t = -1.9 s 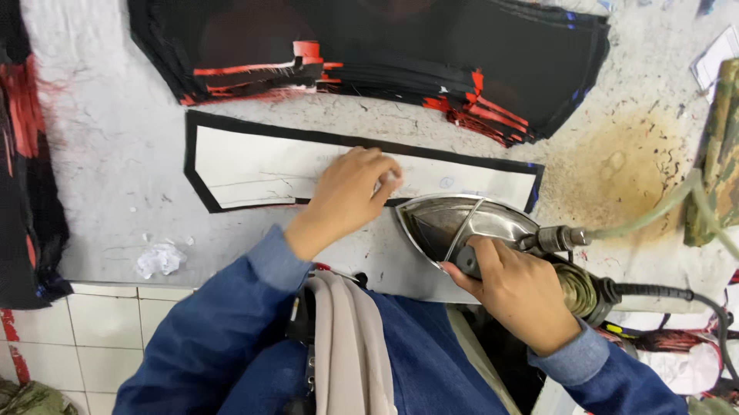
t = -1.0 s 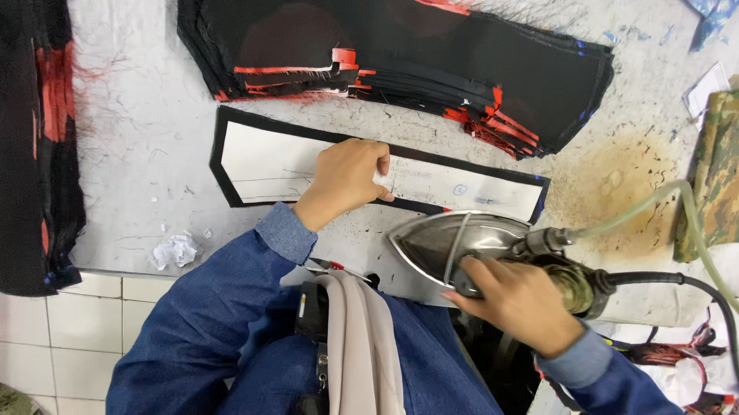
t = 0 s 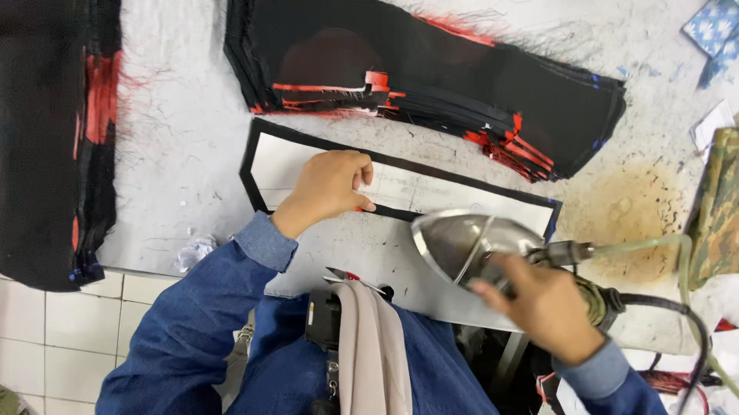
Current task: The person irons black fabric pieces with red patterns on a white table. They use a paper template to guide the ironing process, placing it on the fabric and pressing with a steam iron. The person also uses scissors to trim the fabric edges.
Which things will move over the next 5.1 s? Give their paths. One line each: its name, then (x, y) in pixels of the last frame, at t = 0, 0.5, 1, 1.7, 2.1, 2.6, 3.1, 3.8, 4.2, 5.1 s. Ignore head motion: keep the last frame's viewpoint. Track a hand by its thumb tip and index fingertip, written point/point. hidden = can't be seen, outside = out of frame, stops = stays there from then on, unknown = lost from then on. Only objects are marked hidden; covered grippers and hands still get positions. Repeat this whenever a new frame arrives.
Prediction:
steel steam iron: (491, 251) (448, 238) (470, 242) (396, 218) (440, 226) (592, 271) (651, 258) stops
white paper template: (398, 187) (395, 182) (398, 185) (399, 174) (408, 172) (409, 191) (420, 197) (421, 176) (441, 319) (441, 316)
black fabric piece with red pattern: (404, 165) (401, 163) (405, 167) (408, 163) (419, 165) (420, 169) (423, 171) (405, 201) (422, 201) (419, 248)
left hand: (372, 212)/(363, 186) (355, 224)/(344, 180) (349, 207)/(334, 176) (280, 192)/(254, 175) (281, 190)/(252, 173) (281, 190)/(258, 176) (285, 197)/(255, 164) (263, 203)/(256, 173) (260, 191)/(261, 174) (309, 172)/(298, 164)
right hand: (476, 285)/(495, 261) (409, 257)/(446, 250) (444, 261)/(466, 242) (334, 243)/(374, 227) (393, 228)/(420, 212) (608, 252)/(622, 255) (526, 208)/(515, 197) (497, 212)/(506, 204) (499, 323)/(473, 293) (552, 255)/(546, 247)

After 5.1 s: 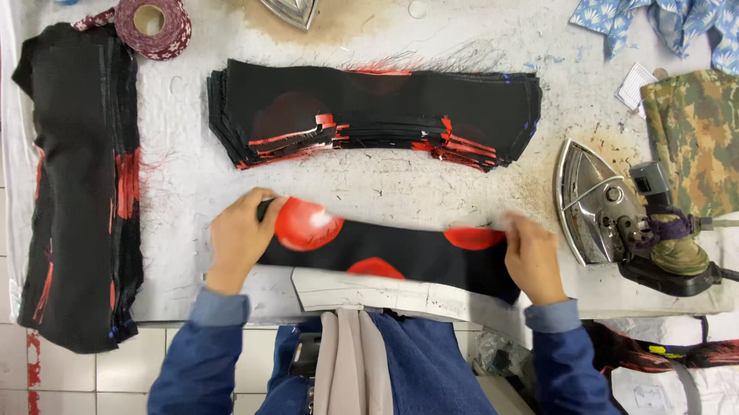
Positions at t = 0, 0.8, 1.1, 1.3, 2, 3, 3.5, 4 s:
black fabric piece with red pattern: (390, 248) (382, 245) (393, 120) (390, 65) (382, 100) stops
black fabric piece with red pattern: hidden hidden hidden hidden hidden (229, 218) (309, 231) (441, 203)
black fabric piece with red pattern: hidden hidden hidden hidden hidden (147, 191) (219, 210) (291, 216)
left hand: (283, 203)/(274, 200) (264, 214)/(265, 206) (232, 124)/(231, 104) (216, 109)/(229, 83) (123, 202)/(127, 180) (234, 224)/(246, 246) (319, 280)/(298, 212) (266, 230)/(281, 207)
right hand: (517, 230)/(511, 225) (479, 246)/(486, 246) (562, 157)/(555, 151) (559, 129)/(547, 100) (478, 187)/(488, 148) (483, 194)/(499, 174) (356, 249)/(352, 246) (523, 227)/(517, 227)

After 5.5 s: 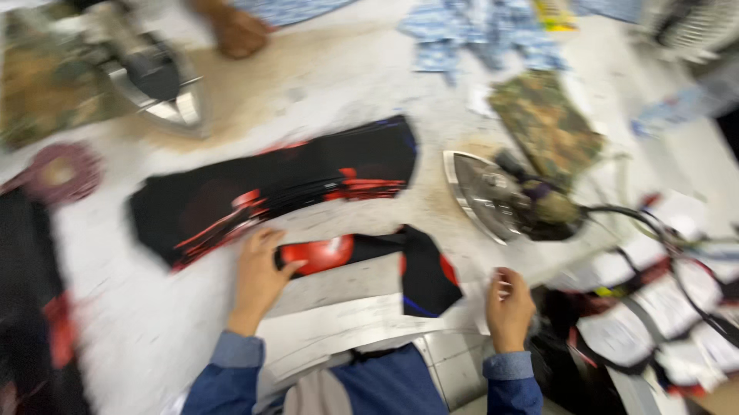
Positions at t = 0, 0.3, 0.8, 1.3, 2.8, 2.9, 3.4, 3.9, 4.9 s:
black fabric piece with red pattern: (375, 244) (371, 243) (369, 244) (330, 267) (282, 264) (282, 285) (286, 370) (267, 374) (275, 362)
small white sticker: hidden hidden hidden hidden hidden (328, 277) (292, 340) (284, 347) (295, 354)
left hand: (301, 262)/(286, 235) (296, 263)/(285, 242) (293, 264)/(287, 259) (211, 301)/(230, 297) (318, 289)/(313, 269) (309, 290)/(315, 278) (279, 357)/(292, 355) (284, 357)/(290, 353) (290, 366)/(298, 363)
right hand: (497, 281)/(497, 275) (598, 332)/(645, 330) (597, 345)/(626, 330) (426, 297)/(429, 278) (336, 260)/(336, 264) (334, 263)/(335, 270) (306, 323)/(312, 331) (294, 355)/(282, 345) (304, 364)/(295, 356)

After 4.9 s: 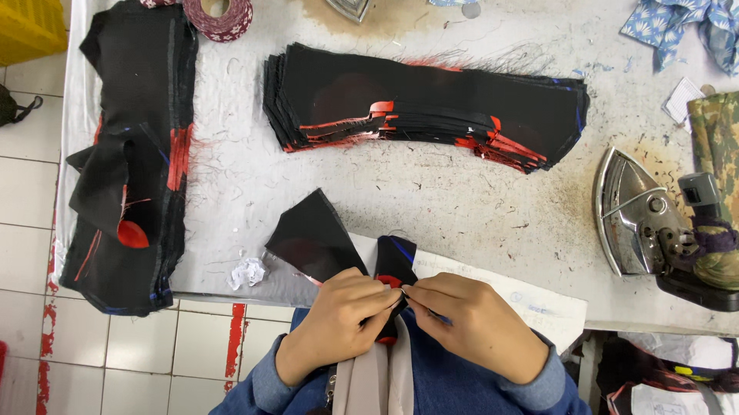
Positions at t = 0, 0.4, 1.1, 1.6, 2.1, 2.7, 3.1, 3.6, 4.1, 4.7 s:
black fabric piece with red pattern: (381, 288) (382, 292) (382, 295) (386, 299) (376, 310) (374, 307) (380, 303) (382, 301) (384, 304) (400, 302)
left hand: (393, 299)/(400, 300) (392, 299)/(400, 303) (396, 303)/(405, 299) (392, 299)/(407, 303) (391, 304)/(402, 301) (397, 298)/(398, 297) (397, 306)/(399, 308) (396, 304)/(395, 312) (398, 304)/(405, 304) (420, 300)/(425, 296)
right hand: (410, 305)/(403, 293) (417, 300)/(420, 312) (412, 308)/(410, 300) (414, 305)/(412, 311) (432, 297)/(408, 294) (407, 306)/(406, 291) (410, 317)/(405, 304) (418, 308)/(418, 319) (416, 313)/(409, 309) (443, 284)/(436, 288)

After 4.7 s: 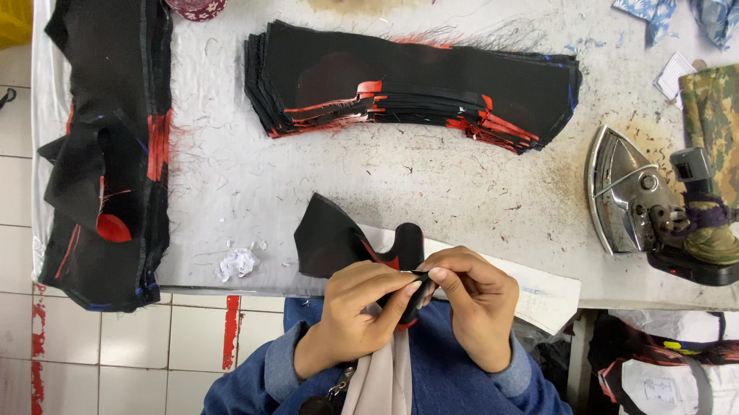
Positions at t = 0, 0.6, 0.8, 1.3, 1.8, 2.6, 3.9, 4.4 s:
black fabric piece with red pattern: (393, 288) (428, 281) (429, 287) (455, 258) (269, 267) (244, 271) (385, 212) (430, 168)
small white sticker: hidden (477, 253) (485, 260) hidden hidden (218, 264) hidden hidden
left hand: (412, 285)/(418, 281) (409, 278)/(412, 279) (411, 271)/(414, 271) (389, 221)/(391, 203) (372, 306)/(371, 299) (218, 270)/(221, 262) (318, 214)/(329, 207) (271, 222)/(296, 199)
right hand: (436, 268)/(429, 273) (483, 250)/(478, 258) (498, 250)/(493, 262) (546, 249)/(547, 244) (371, 311)/(381, 272) (369, 286)/(377, 282) (499, 234)/(506, 226) (566, 248)/(545, 221)

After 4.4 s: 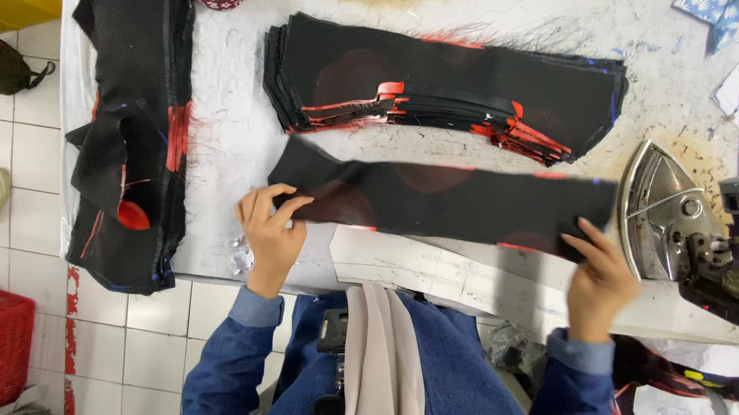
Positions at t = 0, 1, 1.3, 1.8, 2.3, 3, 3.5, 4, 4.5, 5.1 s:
white paper template: (462, 273) (462, 273) (462, 273) (462, 273) (475, 277) (440, 189) stops
black fabric piece with red pattern: (445, 202) (435, 189) (438, 191) (429, 188) (433, 218) stops
left hand: (282, 219)/(308, 198) (306, 154)/(296, 159) (306, 155)/(296, 160) (338, 179)/(330, 176) (364, 257)/(339, 239) (313, 164)/(304, 180) (310, 163)/(302, 178) (312, 164)/(303, 179) (317, 161)/(292, 161) (331, 204)/(331, 188)
right hand: (591, 268)/(570, 238) (574, 197)/(579, 215) (577, 198)/(584, 214) (517, 233)/(511, 226) (566, 315)/(607, 308) (558, 202)/(572, 217) (553, 203)/(569, 215) (556, 203)/(569, 214) (554, 201)/(591, 205) (536, 247)/(546, 228)

